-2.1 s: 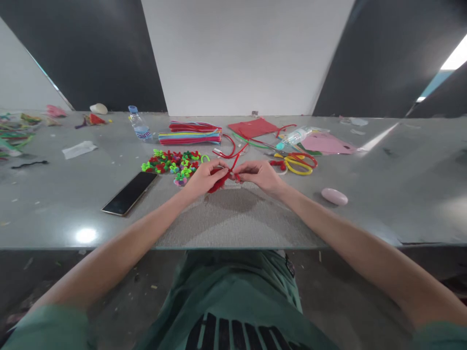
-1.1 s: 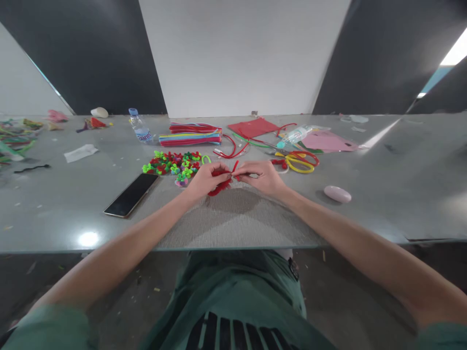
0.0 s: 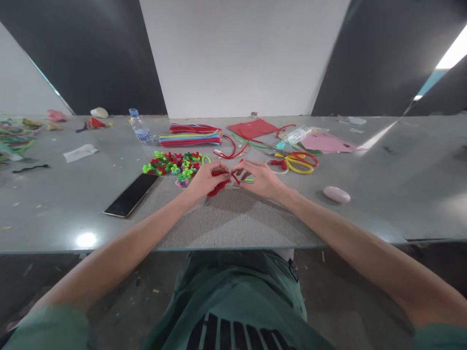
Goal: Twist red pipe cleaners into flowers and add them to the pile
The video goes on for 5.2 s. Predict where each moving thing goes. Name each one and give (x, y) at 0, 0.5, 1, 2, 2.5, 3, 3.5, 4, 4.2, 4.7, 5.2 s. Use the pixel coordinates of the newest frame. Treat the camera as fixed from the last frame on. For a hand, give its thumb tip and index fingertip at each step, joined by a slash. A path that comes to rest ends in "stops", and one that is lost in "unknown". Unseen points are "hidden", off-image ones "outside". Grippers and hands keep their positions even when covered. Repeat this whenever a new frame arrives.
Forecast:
red pipe cleaner flower: (222, 186) (223, 186) (224, 191) (223, 193) (226, 195) (223, 195) (225, 196) stops
left hand: (232, 175)/(227, 179) (233, 176)/(227, 176) (234, 182)/(229, 179) (233, 186)/(228, 182) (235, 186)/(229, 183) (235, 185)/(228, 180) (232, 188)/(230, 184) (231, 187)/(233, 182) (232, 186)/(234, 183) (233, 183)/(234, 184) (236, 181)/(233, 185)
right hand: (238, 182)/(231, 175) (235, 183)/(233, 176) (238, 182)/(235, 181) (239, 189)/(235, 185) (236, 190)/(238, 185) (237, 190)/(236, 184) (235, 191)/(236, 187) (235, 189)/(237, 187) (236, 189)/(238, 186) (238, 186)/(240, 185) (237, 183)/(239, 184)

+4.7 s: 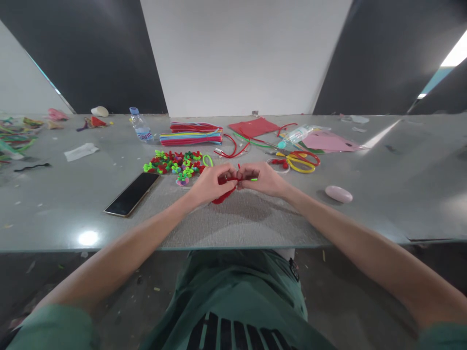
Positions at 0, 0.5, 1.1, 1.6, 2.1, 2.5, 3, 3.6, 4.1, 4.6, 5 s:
red pipe cleaner flower: (226, 193) (227, 192) (224, 191) (224, 195) (223, 196) (225, 195) (226, 192) (227, 191) (228, 190) (229, 176) (230, 176)
right hand: (239, 186)/(241, 184) (238, 182)/(241, 184) (240, 177)/(237, 179) (237, 178)/(241, 180) (237, 180)/(241, 182) (239, 171)/(245, 177) (243, 162)/(249, 169) (252, 149)/(257, 157) (270, 136)/(272, 146) (274, 135)/(277, 144) (260, 149)/(266, 157)

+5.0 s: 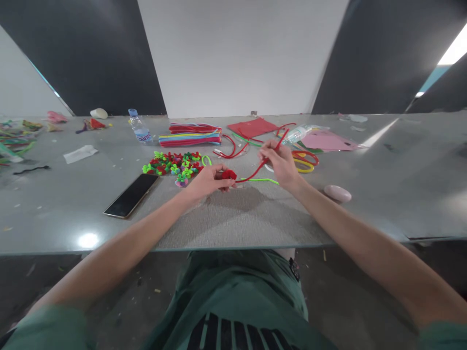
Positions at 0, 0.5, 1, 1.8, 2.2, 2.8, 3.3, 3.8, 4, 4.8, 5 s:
left hand: (236, 182)/(231, 180) (238, 183)/(227, 183) (238, 179)/(227, 181) (234, 174)/(227, 181) (235, 172)/(227, 178) (232, 181)/(230, 180) (234, 183)/(232, 177) (236, 183)/(236, 178) (237, 185)/(237, 179) (237, 188)/(237, 187) (237, 188)/(238, 187)
right hand: (258, 149)/(265, 157) (236, 178)/(239, 182) (234, 178)/(236, 181) (234, 176)/(237, 181) (234, 170)/(239, 179) (234, 171)/(245, 182) (237, 167)/(247, 180) stops

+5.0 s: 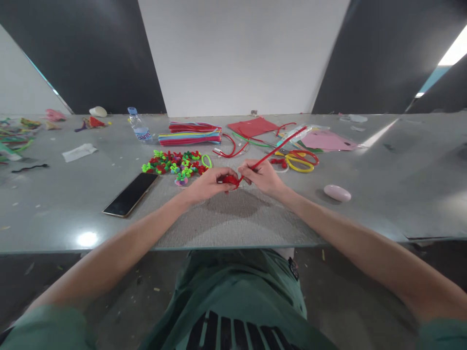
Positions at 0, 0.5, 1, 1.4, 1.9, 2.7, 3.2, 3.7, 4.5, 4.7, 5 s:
left hand: (237, 188)/(237, 186) (237, 184)/(235, 184) (237, 177)/(233, 184) (237, 183)/(236, 176) (239, 185)/(233, 181) (231, 168)/(230, 174) (231, 168)/(233, 175) (234, 170)/(233, 178) stops
right hand: (238, 168)/(249, 180) (236, 168)/(249, 180) (237, 167)/(250, 179) (237, 169)/(250, 179) (232, 176)/(238, 182) (235, 176)/(236, 177) (234, 178)/(237, 179) (234, 176)/(237, 179) (233, 179)/(236, 182) (234, 178)/(237, 180) (235, 175)/(238, 181)

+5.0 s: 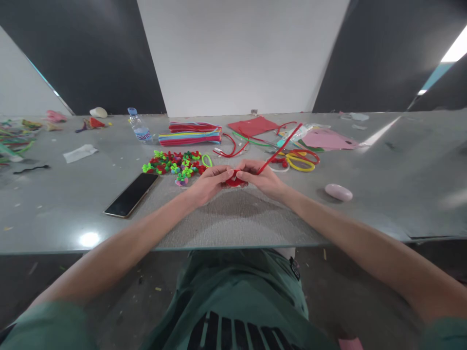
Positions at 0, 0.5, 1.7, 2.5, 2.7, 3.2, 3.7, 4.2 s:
red pipe cleaner flower: (234, 179) (237, 175) (236, 175) (227, 172) (230, 178) (235, 175) (237, 181) (235, 182)
left hand: (235, 172)/(234, 179) (233, 169)/(234, 176) (233, 169)/(233, 175) (227, 162)/(228, 171) (232, 168)/(234, 177) (234, 169)/(237, 175) (239, 179)/(236, 182) (239, 175)/(237, 182)
right hand: (235, 175)/(238, 181) (237, 170)/(240, 178) (238, 167)/(240, 176) (256, 148)/(258, 154) (234, 174)/(235, 175) (236, 172)/(239, 178) stops

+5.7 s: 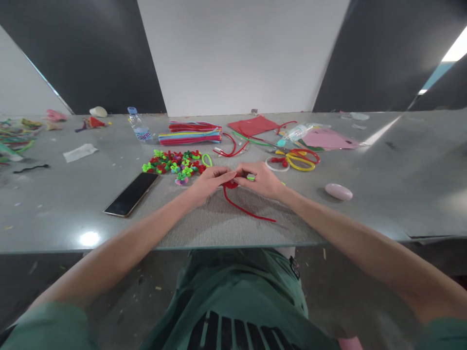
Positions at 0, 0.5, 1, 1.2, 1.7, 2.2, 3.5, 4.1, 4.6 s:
red pipe cleaner flower: (231, 183) (231, 181) (232, 182) (232, 180) (233, 177) (236, 176) (235, 172) (233, 175) (232, 174)
left hand: (238, 173)/(234, 184) (237, 173)/(237, 179) (238, 174)/(232, 185) (236, 172)/(236, 178) (234, 169)/(236, 175) (236, 174)/(236, 177) (238, 181)/(236, 179) (234, 182)/(233, 182) (238, 183)/(235, 182)

